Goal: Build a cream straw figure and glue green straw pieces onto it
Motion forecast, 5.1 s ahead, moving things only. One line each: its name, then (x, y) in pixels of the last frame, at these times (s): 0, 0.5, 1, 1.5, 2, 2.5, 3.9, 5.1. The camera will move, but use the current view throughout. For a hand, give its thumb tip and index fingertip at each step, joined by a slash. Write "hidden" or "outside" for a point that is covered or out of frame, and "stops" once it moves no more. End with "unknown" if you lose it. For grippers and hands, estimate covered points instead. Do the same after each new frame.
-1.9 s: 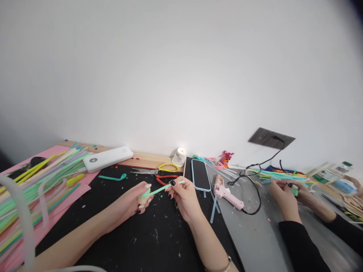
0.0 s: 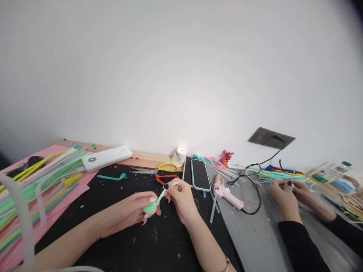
cream figure with coiled green straw top: (149, 210) (144, 215) (149, 215) (152, 210) (154, 208) (153, 206) (157, 216) (146, 191)
left hand: (158, 197)/(158, 206) (156, 194)/(153, 214) (159, 231)/(155, 219) (161, 215)/(158, 216) (160, 212)/(159, 214) (159, 210)/(159, 212) (164, 221)/(162, 226) (152, 191)/(153, 194)
right hand: (166, 184)/(168, 188) (161, 190)/(162, 192) (160, 192)/(161, 193) (163, 188)/(164, 190) (164, 186)/(166, 189) (165, 186)/(167, 188) (155, 201)/(152, 198) (160, 197)/(152, 197)

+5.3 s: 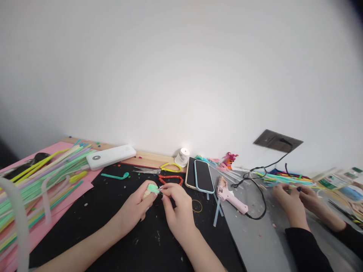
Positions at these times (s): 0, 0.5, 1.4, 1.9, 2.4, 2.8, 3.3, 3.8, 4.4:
left hand: (157, 190)/(158, 191) (162, 190)/(161, 188) (158, 196)/(157, 198) (157, 198)/(156, 201) (156, 199)/(156, 201) (158, 194)/(156, 196) (158, 189)/(159, 192) (156, 183)/(157, 185) (152, 182)/(157, 190)
right hand: (167, 196)/(160, 198) (169, 192)/(167, 198) (163, 196)/(156, 191) (163, 196)/(155, 192) (163, 197)/(155, 194) (166, 195)/(160, 189) (166, 193)/(166, 202) stops

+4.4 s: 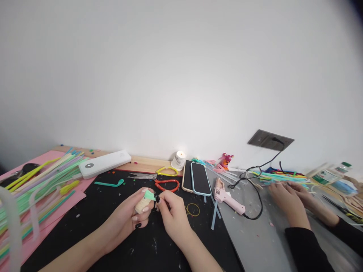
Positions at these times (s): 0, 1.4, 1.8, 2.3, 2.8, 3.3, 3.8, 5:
cream figure with coiled green straw top: (145, 201) (155, 202) (154, 200) (157, 203) (151, 199) (152, 198) (149, 197) (147, 192)
left hand: (147, 188)/(152, 195) (158, 206)/(158, 186) (157, 204)/(159, 194) (158, 208)/(156, 190) (154, 203)/(156, 194) (154, 203)/(153, 193) (151, 201)/(150, 190) (150, 197)/(147, 186)
right hand: (161, 200)/(160, 210) (168, 197)/(170, 208) (172, 191)/(171, 187) (160, 199)/(158, 195) (166, 203)/(159, 202) (158, 201)/(162, 208) (159, 203)/(162, 211) (146, 217)/(142, 220)

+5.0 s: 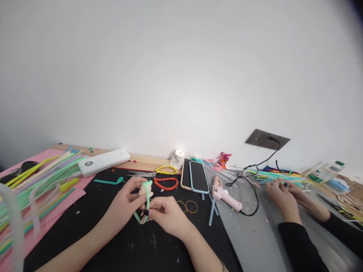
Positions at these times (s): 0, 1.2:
right hand: (145, 213)/(141, 216) (230, 201)/(227, 192)

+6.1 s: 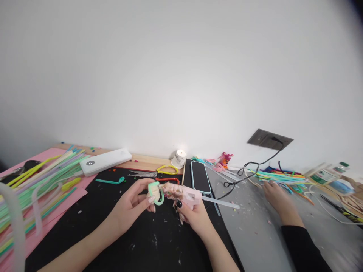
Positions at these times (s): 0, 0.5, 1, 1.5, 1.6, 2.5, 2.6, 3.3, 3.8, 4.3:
right hand: (177, 202)/(171, 190) (178, 200)/(173, 189) (177, 201)/(172, 188) (180, 201)/(175, 190) (180, 201)/(174, 191) (180, 202)/(175, 191) (180, 202)/(174, 191) (181, 203)/(175, 190) (176, 205)/(170, 193) (176, 206)/(169, 200)

